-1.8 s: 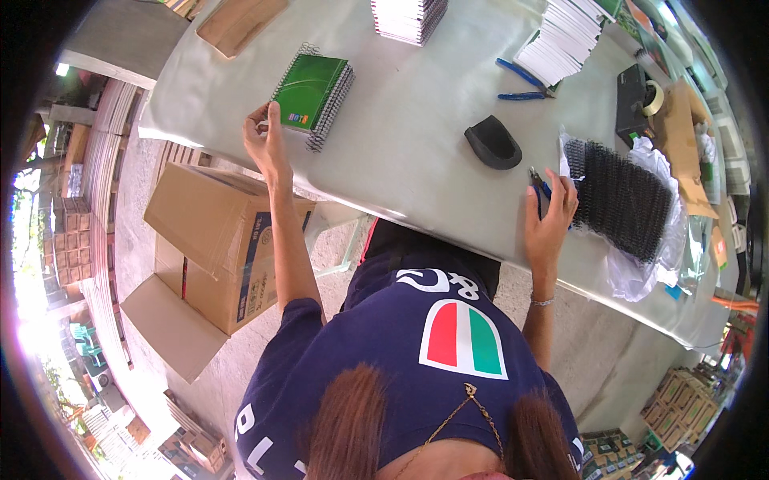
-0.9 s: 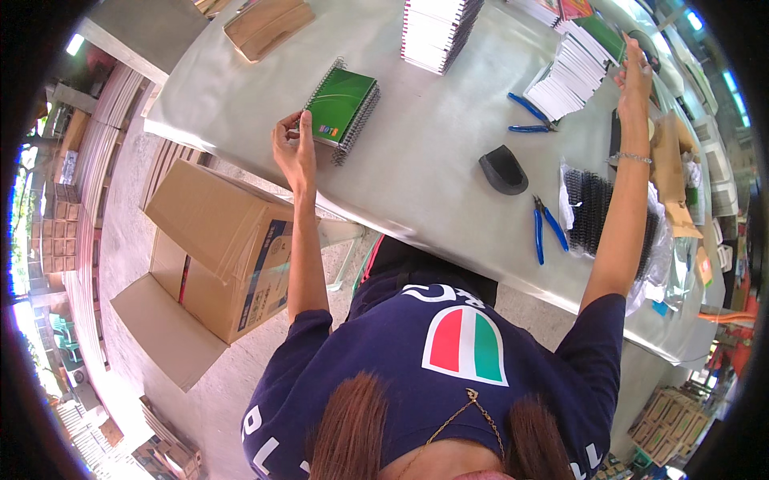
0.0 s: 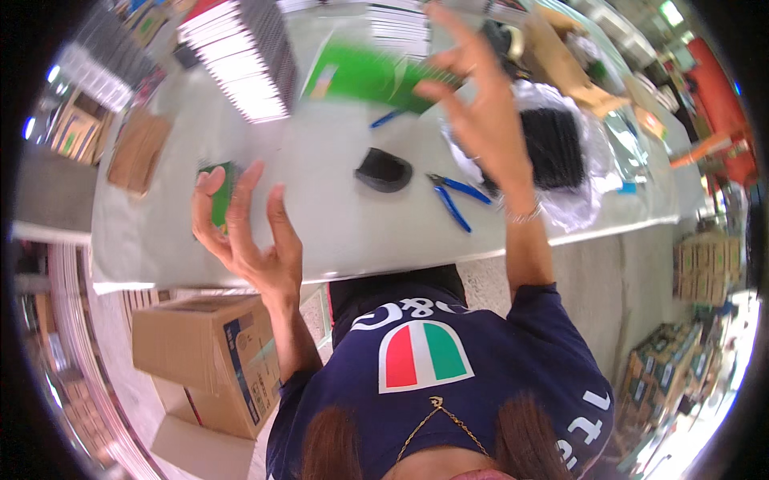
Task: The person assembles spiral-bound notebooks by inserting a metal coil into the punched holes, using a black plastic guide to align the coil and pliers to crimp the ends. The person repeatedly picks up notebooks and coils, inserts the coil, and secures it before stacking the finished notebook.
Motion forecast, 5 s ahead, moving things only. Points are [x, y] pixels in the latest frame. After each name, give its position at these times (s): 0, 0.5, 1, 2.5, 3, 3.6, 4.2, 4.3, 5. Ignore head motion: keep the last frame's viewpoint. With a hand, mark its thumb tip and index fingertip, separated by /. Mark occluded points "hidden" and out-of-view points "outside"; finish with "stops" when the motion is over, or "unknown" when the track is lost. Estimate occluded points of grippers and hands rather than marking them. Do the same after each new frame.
green notebook: [379, 77] [405, 222] [344, 223] [347, 226] [347, 228] [350, 240] [353, 246] [354, 246] [356, 230]
black spiral coil: hidden hidden hidden [414, 212] [413, 217] [411, 235] [412, 252] [410, 253] [406, 233]
left hand: [276, 181]/[254, 163] [393, 218]/[403, 199] [336, 226]/[345, 211] [391, 227]/[368, 218] [392, 234]/[367, 219] [384, 251]/[371, 239] [384, 263]/[379, 250] [384, 263]/[379, 249] [382, 236]/[369, 225]
right hand: [423, 91]/[428, 29] [423, 216]/[401, 166] [566, 187]/[574, 173] [407, 220]/[402, 211] [406, 222]/[399, 213] [409, 234]/[396, 231] [415, 248]/[408, 250] [416, 248]/[407, 250] [412, 238]/[399, 224]

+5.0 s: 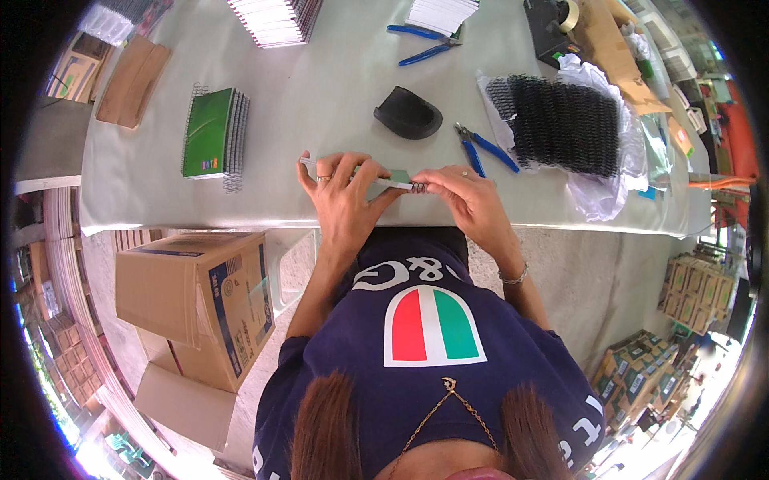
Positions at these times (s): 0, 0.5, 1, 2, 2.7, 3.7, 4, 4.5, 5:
black plastic guide: [407, 114] [407, 114] [408, 110] [422, 174] [429, 167] [413, 138] [398, 150] [385, 180] [406, 105]
green notebook: [367, 176] [362, 163] [324, 160] [329, 170] [354, 161] [359, 171] [357, 168] [326, 154] [364, 159]
black spiral coil: [424, 187] [397, 178] [374, 171] hidden [417, 195] [403, 195] [396, 192] [419, 210] [379, 155]
left hand: [394, 186]/[382, 173] [365, 158]/[350, 130] [331, 164]/[302, 141] [345, 177]/[311, 140] [374, 178]/[331, 135] [374, 185]/[335, 143] [376, 184]/[333, 135] [375, 183]/[322, 117] [371, 165]/[328, 118]
right hand: [430, 194]/[418, 176] [395, 157]/[405, 149] [378, 151]/[383, 118] [423, 212]/[391, 200] [436, 191]/[397, 140] [401, 169]/[385, 126] [393, 175]/[376, 136] [389, 201]/[353, 143] [387, 129]/[397, 82]

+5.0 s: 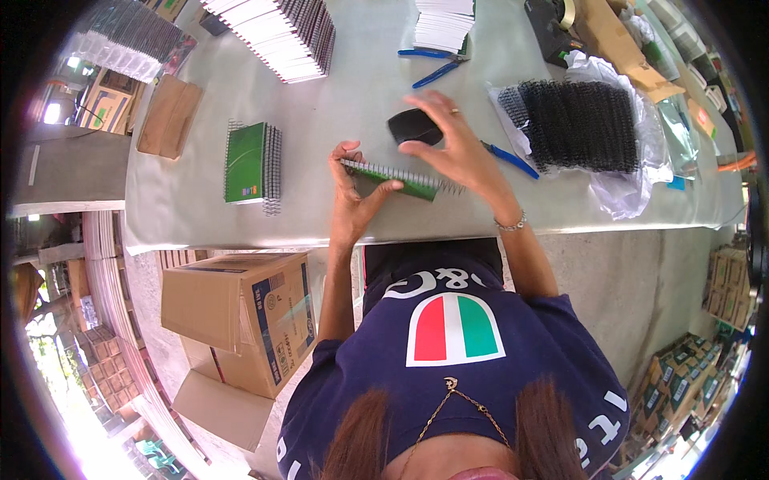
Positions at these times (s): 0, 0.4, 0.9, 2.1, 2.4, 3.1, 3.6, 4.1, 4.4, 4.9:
blue-handled pliers: [507, 157] [492, 178] [393, 207] [382, 208] [400, 229] [488, 148] stops
green notebook: [389, 180] [400, 163] [405, 161] [411, 157] [411, 156] [233, 130] [224, 150] [239, 160] [249, 169] [255, 176]
black spiral coil: [402, 175] [411, 151] [404, 150] [395, 149] [394, 148] [204, 117] [213, 124] [243, 156] [256, 166] hidden
left hand: [397, 185]/[352, 145] [370, 170]/[364, 160] [369, 174]/[364, 166] [365, 186]/[362, 167] [366, 186]/[362, 168] [201, 163]/[197, 155] [183, 167]/[186, 145] [230, 117]/[249, 117] [250, 123]/[266, 111] [261, 124]/[264, 110]
right hand: [405, 150]/[408, 105] [491, 183]/[493, 159] [393, 215]/[394, 185] [379, 211]/[377, 187] [383, 200]/[380, 193] [482, 153]/[488, 137] stops

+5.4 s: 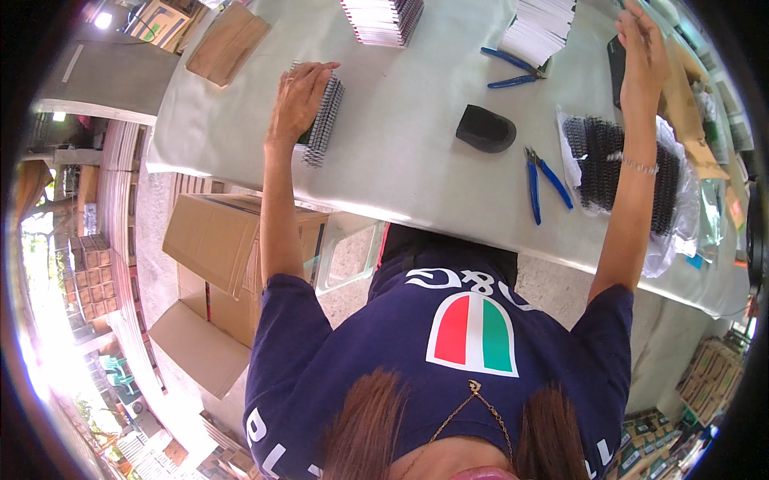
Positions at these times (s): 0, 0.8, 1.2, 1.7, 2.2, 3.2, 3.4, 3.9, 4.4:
green notebook: hidden outside [499, 131] [430, 164] stops
black spiral coil: hidden hidden hidden hidden hidden [662, 200] [665, 203] [648, 182] [518, 188]
left hand: [327, 71]/[334, 64] [360, 52]/[361, 23] [484, 127]/[501, 108] [416, 161]/[425, 150] [452, 184]/[433, 160] [463, 176]/[440, 164] stops
right hand: [624, 20]/[630, 6] outside [526, 146]/[526, 77] [641, 200]/[655, 196] [642, 196]/[649, 198] [639, 204]/[647, 201] [641, 208]/[645, 207] [650, 188]/[646, 171] [480, 175]/[486, 165]

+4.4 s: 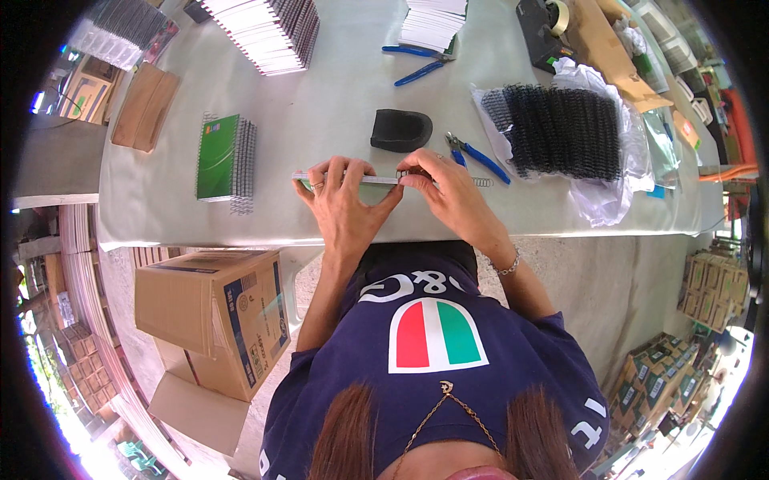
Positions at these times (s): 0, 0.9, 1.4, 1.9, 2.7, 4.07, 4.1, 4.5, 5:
black plastic guide: [400, 131] [400, 131] [400, 131] [400, 131] [418, 178] [415, 196] [417, 200] [439, 207] [420, 217]
green notebook: [348, 180] [352, 179] [361, 176] [359, 187] stops
black spiral coil: [447, 180] [441, 179] [436, 169] [410, 196] [434, 217] [422, 223] [423, 222] [437, 226] [386, 200]
left hand: [394, 186]/[369, 176] [393, 182]/[369, 169] [371, 176]/[348, 152] [371, 191]/[327, 171] [387, 204]/[330, 169] [381, 201]/[335, 165] [381, 202]/[336, 166] stops
right hand: [405, 179]/[409, 166] [409, 182]/[401, 166] [398, 172]/[403, 163] [385, 199]/[380, 163] [435, 178]/[402, 165] [415, 226]/[401, 172] [420, 230]/[400, 174] [474, 245]/[402, 181] [432, 270]/[390, 193]

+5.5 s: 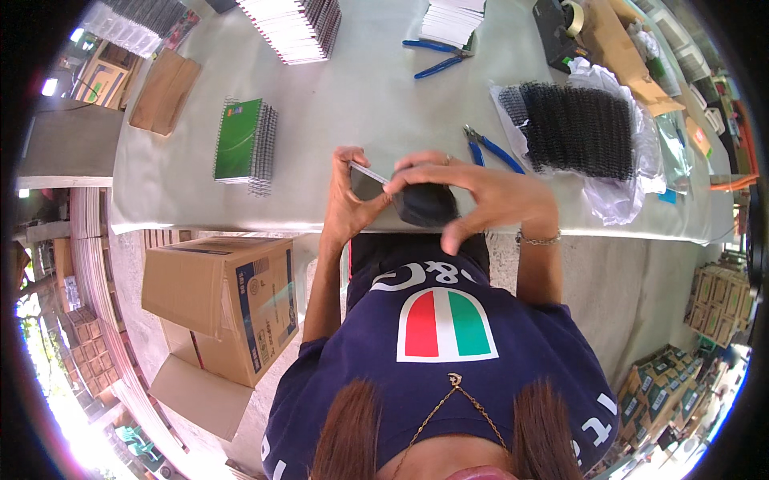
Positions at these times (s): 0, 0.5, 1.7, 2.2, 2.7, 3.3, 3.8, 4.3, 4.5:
blue-handled pliers: [487, 146] [487, 146] [487, 146] [487, 146] [487, 146] [458, 161] [396, 201] [390, 208] [387, 210]
black plastic guide: [425, 203] [420, 157] [406, 163] [403, 131] [397, 98] stops
green notebook: [370, 179] [381, 183] [391, 192] [397, 189] [399, 166] [409, 172] [406, 173] [402, 166] [398, 160]
black spiral coil: [414, 193] [426, 198] [415, 199] [414, 179] [406, 152] [407, 146] [401, 147] [397, 148] [392, 146]
left hand: [402, 195]/[360, 157] [400, 198]/[354, 144] [383, 185]/[367, 165] [372, 179]/[356, 160] [373, 176]/[353, 159] [378, 168]/[369, 168] [367, 174]/[365, 174] [365, 180]/[367, 162] [363, 183]/[364, 162]
right hand: [447, 248]/[399, 182] [406, 202]/[397, 153] [405, 134]/[407, 138] [408, 119]/[408, 125] [462, 107]/[472, 93] [456, 183]/[469, 143] [400, 219]/[400, 171] [397, 230]/[391, 182] [394, 232]/[389, 184]

